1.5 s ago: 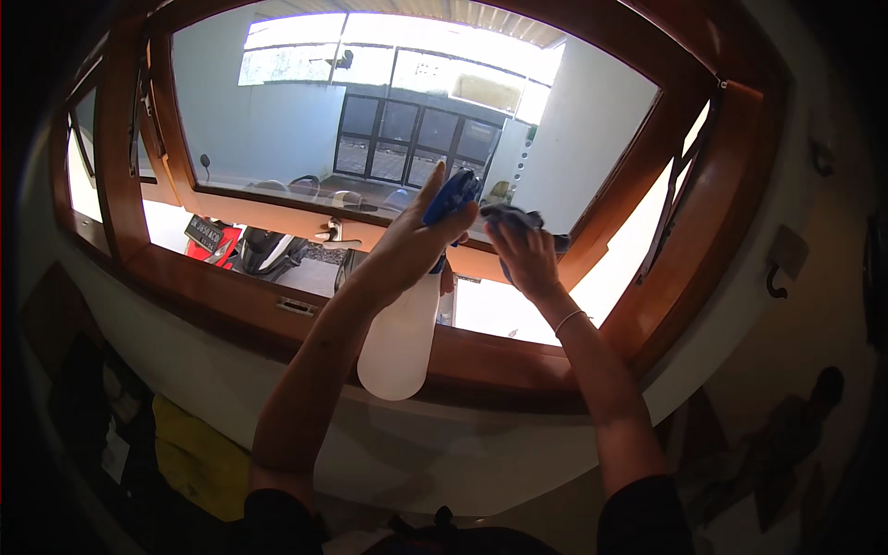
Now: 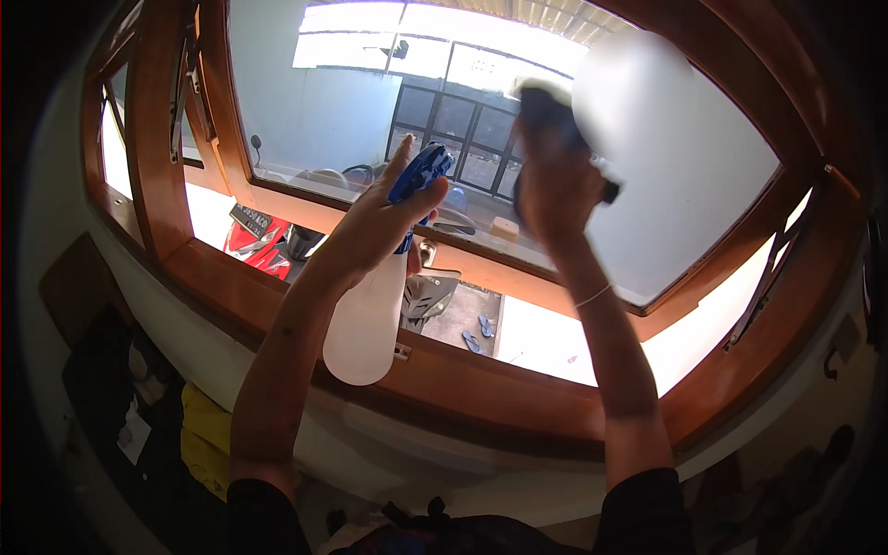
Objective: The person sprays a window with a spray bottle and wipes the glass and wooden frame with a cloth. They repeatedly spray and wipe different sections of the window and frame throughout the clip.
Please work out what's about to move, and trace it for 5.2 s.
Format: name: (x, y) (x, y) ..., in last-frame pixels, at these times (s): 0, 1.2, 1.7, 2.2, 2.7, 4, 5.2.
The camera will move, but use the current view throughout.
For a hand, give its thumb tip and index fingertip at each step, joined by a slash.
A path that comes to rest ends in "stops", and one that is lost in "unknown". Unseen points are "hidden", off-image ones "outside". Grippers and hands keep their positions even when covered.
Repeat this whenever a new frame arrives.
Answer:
white spray bottle with blue trigger: (382, 289) (288, 252) (265, 242) (234, 236) (226, 231) (213, 229) (494, 359)
dark blue cloth: (555, 132) (410, 184) (441, 65) (390, 44) (314, 161) outside (632, 258)
left hand: (455, 180)/(407, 148) (330, 153)/(306, 124) (292, 148)/(278, 125) (258, 144)/(242, 119) (239, 139)/(219, 124) (219, 143)/(197, 125) (596, 266)/(535, 198)
right hand: (544, 153)/(534, 118) (410, 214)/(384, 198) (427, 92)/(403, 67) (370, 76)/(353, 55) (300, 187)/(286, 173) (258, 22)/(247, 13) (612, 266)/(602, 246)

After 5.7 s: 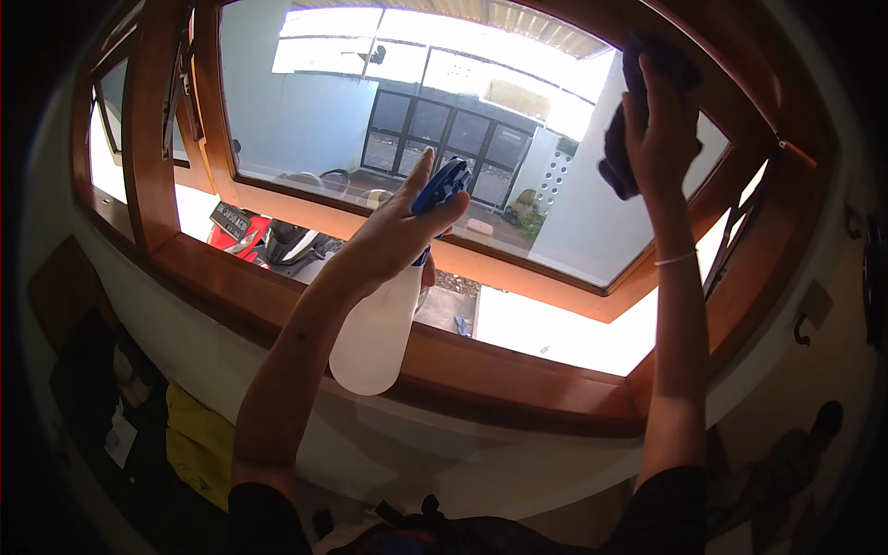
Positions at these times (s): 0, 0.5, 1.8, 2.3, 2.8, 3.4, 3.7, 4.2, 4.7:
white spray bottle with blue trigger: (394, 298) (338, 279) (220, 239) (187, 234) (189, 230) (186, 227) (187, 230) (194, 233) (309, 265)
dark blue cloth: (645, 104) (482, 201) (420, 55) (316, 117) (291, 147) (256, 56) (264, 145) (324, 193) (480, 189)
left hand: (471, 195)/(422, 163) (401, 178)/(366, 153) (240, 143)/(229, 132) (201, 142)/(185, 129) (198, 144)/(186, 133) (198, 143)/(184, 133) (197, 145)/(186, 134) (209, 143)/(195, 130) (349, 162)/(317, 136)
right hand: (624, 103)/(633, 68) (481, 219)/(454, 200) (389, 73)/(383, 34) (304, 140)/(289, 125) (279, 167)/(273, 152) (237, 73)/(233, 57) (242, 167)/(236, 148) (308, 217)/(303, 205) (472, 208)/(460, 195)

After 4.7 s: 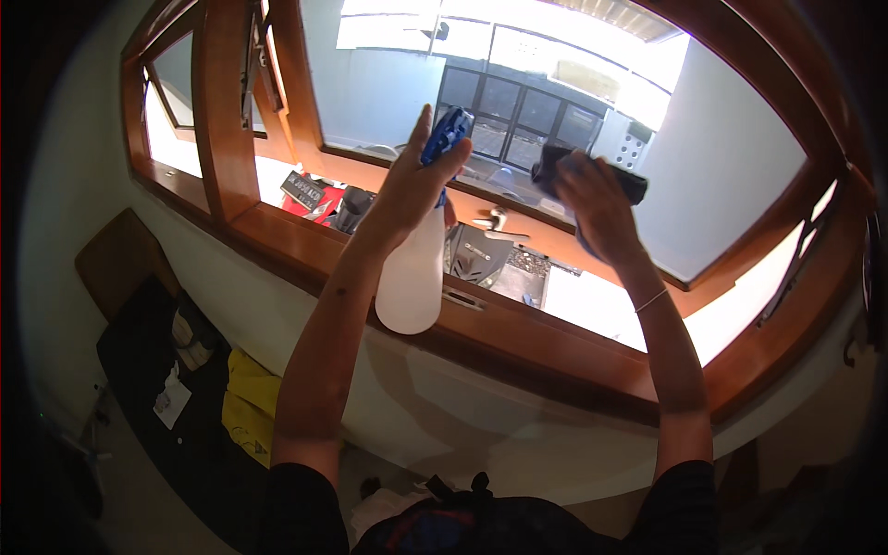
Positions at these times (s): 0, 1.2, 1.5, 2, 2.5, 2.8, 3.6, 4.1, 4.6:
white spray bottle with blue trigger: (422, 240) (560, 297) (560, 299) (556, 294) (565, 312) (491, 294) (250, 234) (388, 266) (518, 330)
dark blue cloth: (586, 178) (767, 167) (690, 219) (768, 164) (738, 186) (664, 85) (327, 31) (515, 103) (720, 210)
left hand: (475, 141)/(428, 111) (630, 212)/(579, 167) (632, 216)/(579, 170) (627, 213)/(576, 168) (634, 224)/(584, 167) (549, 190)/(499, 148) (266, 157)/(254, 135) (446, 172)/(420, 139) (595, 239)/(547, 189)
right hand: (577, 195)/(566, 181) (751, 153)/(762, 126) (671, 233)/(671, 210) (745, 166)/(754, 143) (721, 170)/(741, 152) (629, 67)/(641, 35) (312, 49)/(310, 25) (496, 127)/(484, 98) (698, 201)/(714, 176)

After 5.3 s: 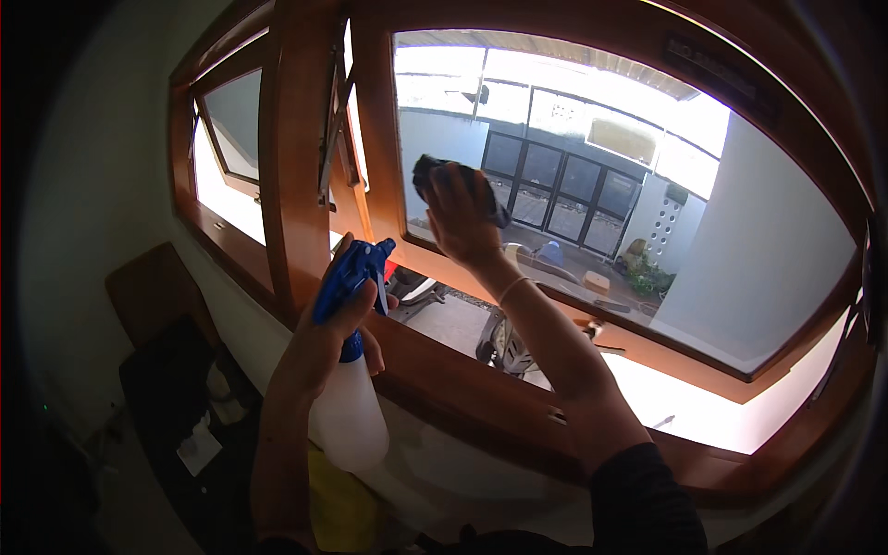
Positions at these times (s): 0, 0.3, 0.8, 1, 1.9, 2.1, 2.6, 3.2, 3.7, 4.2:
white spray bottle with blue trigger: (347, 375) (311, 358) (414, 388) (530, 420) (639, 458) (613, 444) (550, 396) (451, 336) (354, 295) (357, 296)
dark blue cloth: (458, 190) (429, 186) (578, 178) (775, 210) (799, 249) (730, 266) (740, 213) (589, 269) (544, 172) (483, 94)
left hand: (370, 282)/(353, 256) (325, 278)/(320, 250) (464, 300)/(436, 257) (604, 337)/(560, 281) (708, 384)/(668, 359) (683, 362)/(644, 339) (622, 305)/(588, 292) (505, 241)/(456, 203) (388, 212)/(360, 180) (385, 206)/(362, 181)
right hand: (431, 216)/(430, 186) (403, 209)/(394, 183) (550, 196)/(536, 171) (756, 202)/(753, 166) (774, 246)/(783, 223) (696, 290)/(712, 258) (712, 225)/(705, 202) (577, 290)/(559, 274) (526, 194)/(513, 162) (455, 117)/(438, 91)

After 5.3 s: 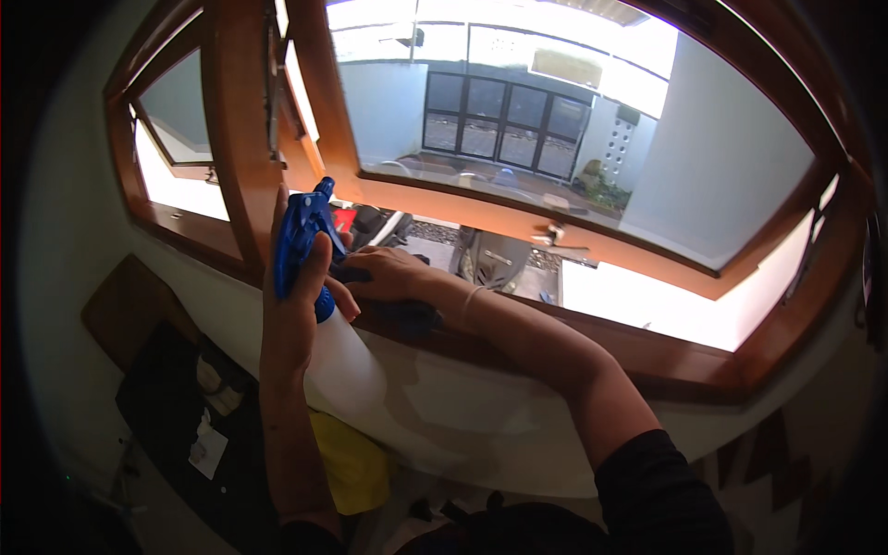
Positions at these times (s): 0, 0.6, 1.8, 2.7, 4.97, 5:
white spray bottle with blue trigger: (329, 330) (656, 440) (268, 408) (583, 472) (316, 446) (326, 448)
dark blue cloth: (395, 294) (700, 365) (314, 272) (632, 363) (347, 295) (360, 296)
left hand: (322, 232)/(286, 196) (711, 377)/(668, 317) (249, 337)/(224, 304) (630, 406)/(576, 339) (296, 379)/(273, 339) (309, 380)/(284, 338)
right hand: (346, 296)/(346, 268) (694, 339)/(692, 329) (285, 257)/(294, 255) (620, 334)/(620, 328) (311, 266)/(330, 258) (324, 268)/(343, 259)

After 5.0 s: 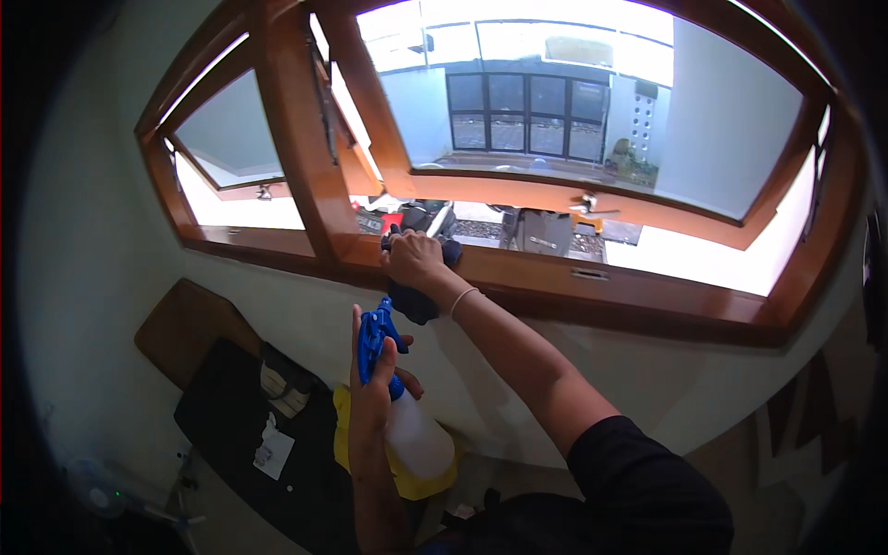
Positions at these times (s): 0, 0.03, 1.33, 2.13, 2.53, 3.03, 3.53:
white spray bottle with blue trigger: (402, 402) (411, 402) (562, 393) (380, 384) (460, 399) (668, 408) (642, 392)
dark blue cloth: (416, 277) (429, 277) (640, 312) (378, 268) (485, 289) (729, 320) (719, 324)
left hand: (386, 337)/(358, 313) (398, 336)/(369, 310) (565, 324)/(513, 296) (357, 329)/(331, 311) (451, 334)/(413, 305) (694, 349)/(648, 312) (663, 331)/(610, 296)
right hand: (382, 254)/(398, 247) (394, 254)/(409, 247) (623, 281)/(623, 281) (356, 242)/(364, 243) (456, 255)/(465, 254) (726, 287)/(721, 282) (702, 291)/(704, 281)

